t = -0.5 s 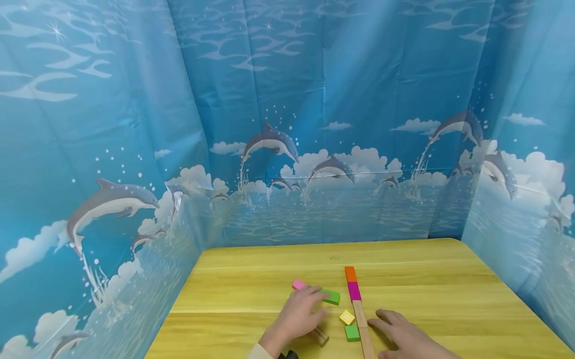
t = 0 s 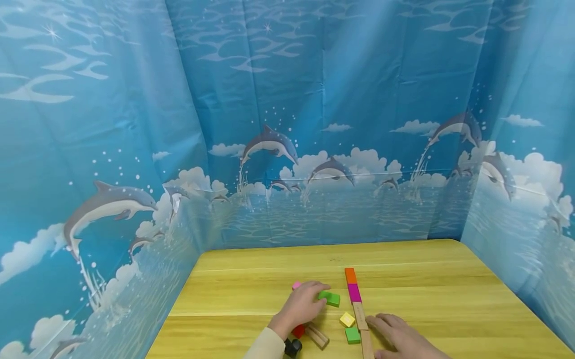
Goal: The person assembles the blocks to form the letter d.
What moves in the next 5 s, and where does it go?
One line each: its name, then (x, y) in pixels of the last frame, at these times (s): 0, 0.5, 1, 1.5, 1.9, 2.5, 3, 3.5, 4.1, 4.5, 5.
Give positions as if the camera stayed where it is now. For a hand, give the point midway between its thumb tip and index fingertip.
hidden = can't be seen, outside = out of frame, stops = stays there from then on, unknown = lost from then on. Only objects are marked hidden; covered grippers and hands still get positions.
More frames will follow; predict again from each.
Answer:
left hand: (338, 294) (341, 297) (339, 298) (339, 300) (341, 299) (345, 297) (348, 296) (351, 298) (350, 296) (344, 291) (322, 284)

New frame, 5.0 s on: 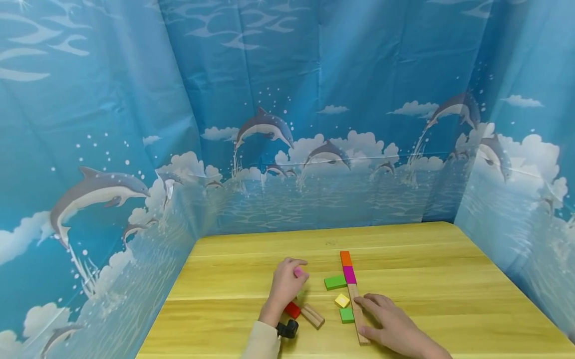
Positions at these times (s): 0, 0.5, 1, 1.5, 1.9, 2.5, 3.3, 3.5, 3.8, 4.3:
left hand: (318, 269) (308, 269) (308, 269) (307, 271) (306, 270) (304, 270) (303, 266) (303, 266) (304, 267) (312, 273)

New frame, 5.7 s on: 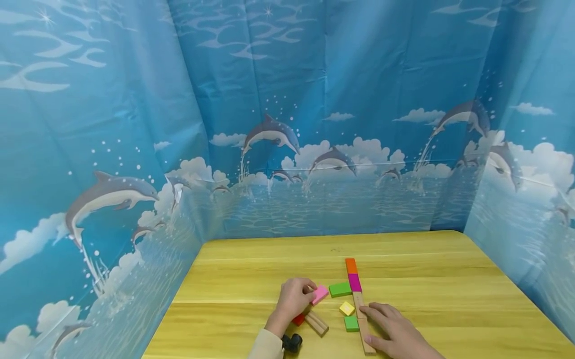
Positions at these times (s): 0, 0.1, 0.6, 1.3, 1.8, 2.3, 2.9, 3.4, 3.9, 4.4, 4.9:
left hand: (325, 291) (326, 292) (329, 293) (329, 293) (329, 293) (322, 284) (314, 287) (313, 293) (312, 297) (312, 300) (311, 302)

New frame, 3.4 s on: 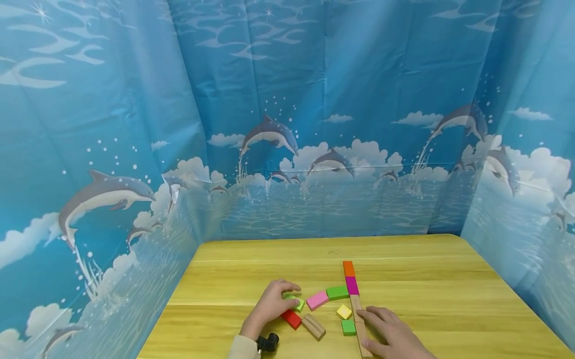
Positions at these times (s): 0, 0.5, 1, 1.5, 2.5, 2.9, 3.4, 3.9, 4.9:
lime green block: (295, 302) (294, 303) (294, 303) (292, 304) (294, 310) (296, 312) (297, 312) (300, 312) (303, 314)
left hand: (310, 295) (310, 300) (310, 303) (308, 305) (307, 306) (310, 308) (310, 307) (312, 308) (315, 307)

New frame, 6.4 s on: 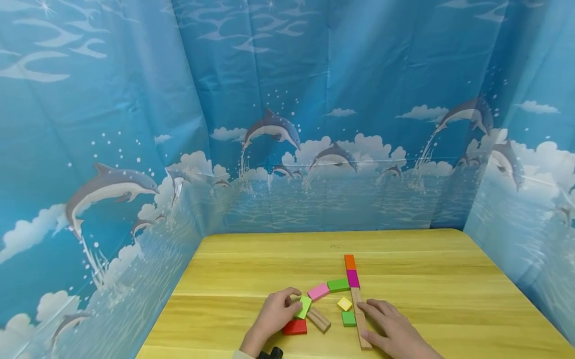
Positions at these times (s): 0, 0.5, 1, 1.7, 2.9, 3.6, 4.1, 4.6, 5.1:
left hand: (311, 299) (309, 306) (308, 316) (306, 328) (306, 333) (309, 332) (309, 330) (305, 325) (302, 322)

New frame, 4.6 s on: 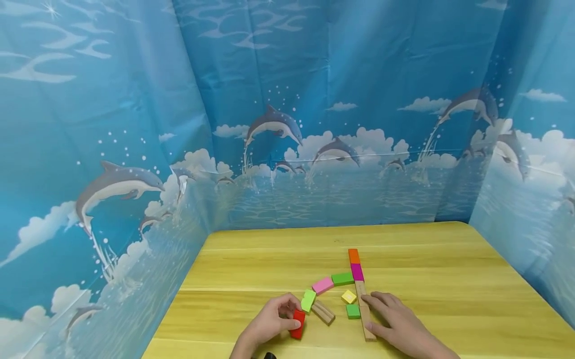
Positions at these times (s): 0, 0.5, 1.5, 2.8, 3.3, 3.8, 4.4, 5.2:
red block: (297, 324) (296, 324) (303, 324) (310, 323) stops
left hand: (309, 318) (306, 315) (309, 317) (314, 320) (313, 318) (313, 305) (317, 307) unknown

